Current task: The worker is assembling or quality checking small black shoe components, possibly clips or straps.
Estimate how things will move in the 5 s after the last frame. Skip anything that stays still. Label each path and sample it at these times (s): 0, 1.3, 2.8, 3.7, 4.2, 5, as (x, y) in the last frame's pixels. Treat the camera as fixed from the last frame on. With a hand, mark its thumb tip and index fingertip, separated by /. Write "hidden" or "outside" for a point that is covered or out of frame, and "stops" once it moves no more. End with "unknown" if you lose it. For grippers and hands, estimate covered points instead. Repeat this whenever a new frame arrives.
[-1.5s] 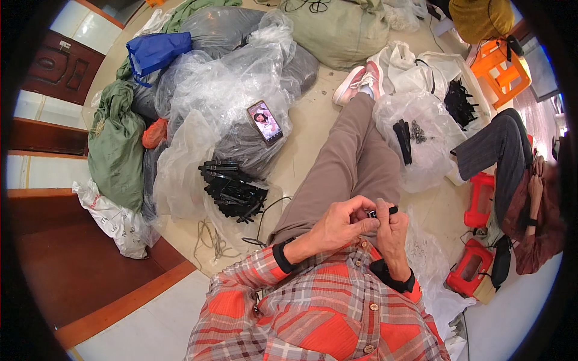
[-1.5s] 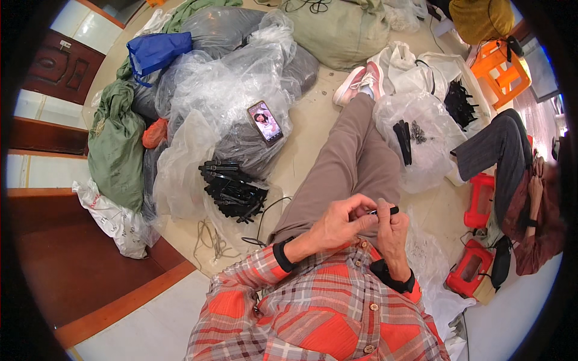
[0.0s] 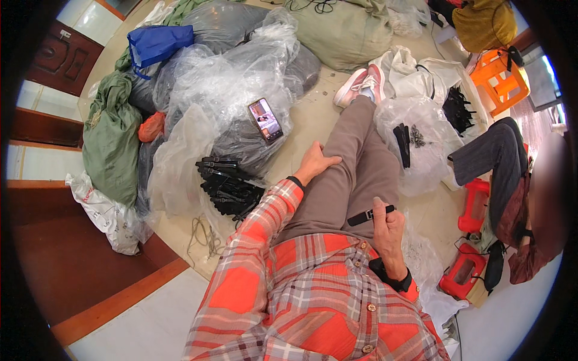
left hand: (339, 160)/(322, 149) (361, 208)/(362, 210) (361, 213)/(363, 214) (378, 221)/(379, 211) (375, 219)/(378, 207) (380, 214)/(381, 209)

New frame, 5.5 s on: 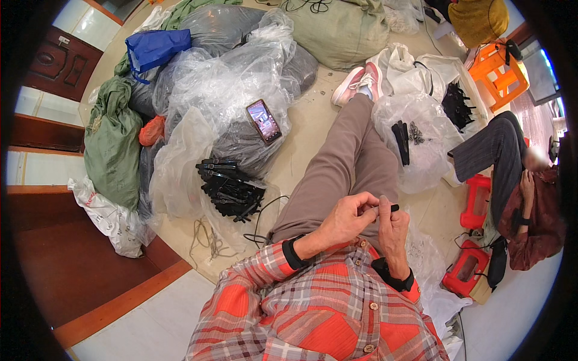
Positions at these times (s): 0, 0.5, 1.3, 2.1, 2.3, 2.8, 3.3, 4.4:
left hand: (376, 211)/(378, 207) (375, 212)/(376, 209) (373, 213)/(373, 211) (386, 102)/(381, 110) (397, 106)/(392, 113) (395, 104)/(391, 112) (394, 104)/(391, 113) (295, 239)/(298, 246)

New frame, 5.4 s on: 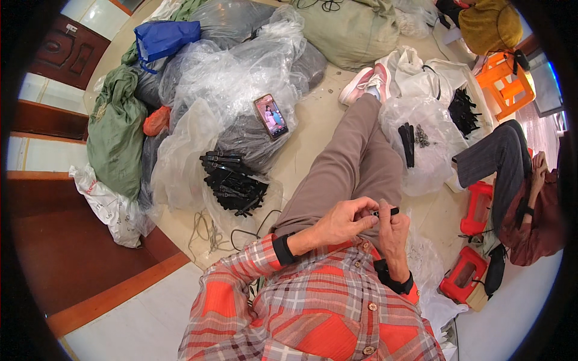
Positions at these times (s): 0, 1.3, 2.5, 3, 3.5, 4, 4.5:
left hand: (374, 220)/(377, 210) (385, 214)/(384, 210) (382, 212)/(383, 205) (382, 211)/(380, 205) stops
right hand: (382, 203)/(379, 218) (393, 201)/(386, 221) stops

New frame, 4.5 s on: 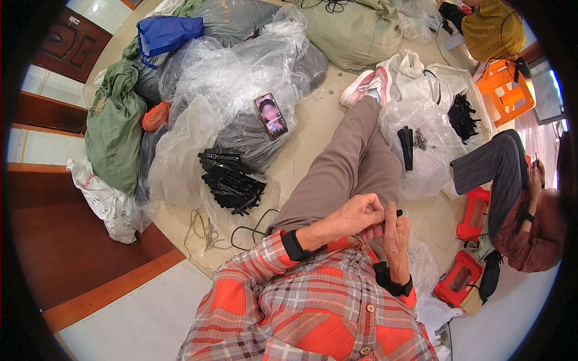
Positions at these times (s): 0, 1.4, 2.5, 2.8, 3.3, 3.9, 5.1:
left hand: (385, 213)/(381, 216) (387, 204)/(379, 214) (387, 200)/(388, 199) (393, 198)/(394, 193) (386, 199)/(388, 194) stops
right hand: (391, 203)/(377, 225) (388, 203)/(379, 221) (392, 200)/(381, 225) (401, 200)/(390, 225) (388, 204)/(379, 221) stops

